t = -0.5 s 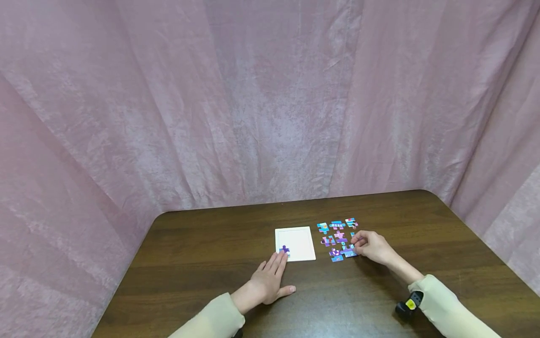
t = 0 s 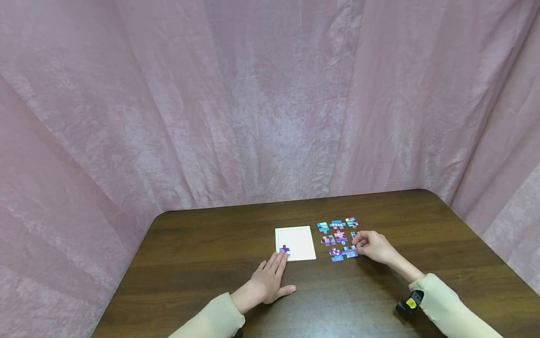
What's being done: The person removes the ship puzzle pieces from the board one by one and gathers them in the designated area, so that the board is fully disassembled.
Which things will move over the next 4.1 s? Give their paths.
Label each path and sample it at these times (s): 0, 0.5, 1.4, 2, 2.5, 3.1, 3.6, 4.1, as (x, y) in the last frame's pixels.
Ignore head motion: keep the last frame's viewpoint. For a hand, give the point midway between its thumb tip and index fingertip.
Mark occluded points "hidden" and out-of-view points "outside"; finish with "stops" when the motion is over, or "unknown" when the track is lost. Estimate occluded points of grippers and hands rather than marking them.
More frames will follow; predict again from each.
light blue corner puzzle piece with purple tab: (284, 251) (284, 251) (284, 251) (284, 251) (285, 252) (286, 249) (298, 246) (310, 245)
right hand: (351, 248) (353, 246) (319, 243) (294, 251) (288, 253) (288, 245) (300, 242) (311, 241)

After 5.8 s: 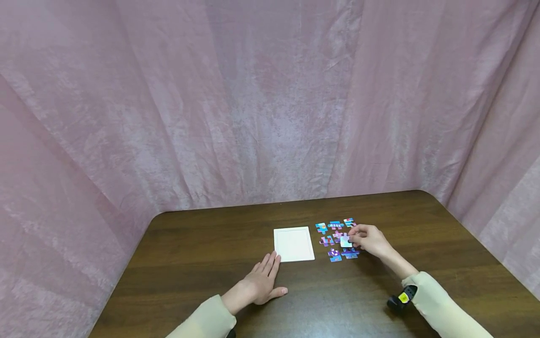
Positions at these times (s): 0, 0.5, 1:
light blue corner puzzle piece with purple tab: (346, 241) (353, 241) (362, 244)
right hand: (345, 237) (351, 236) (360, 240)

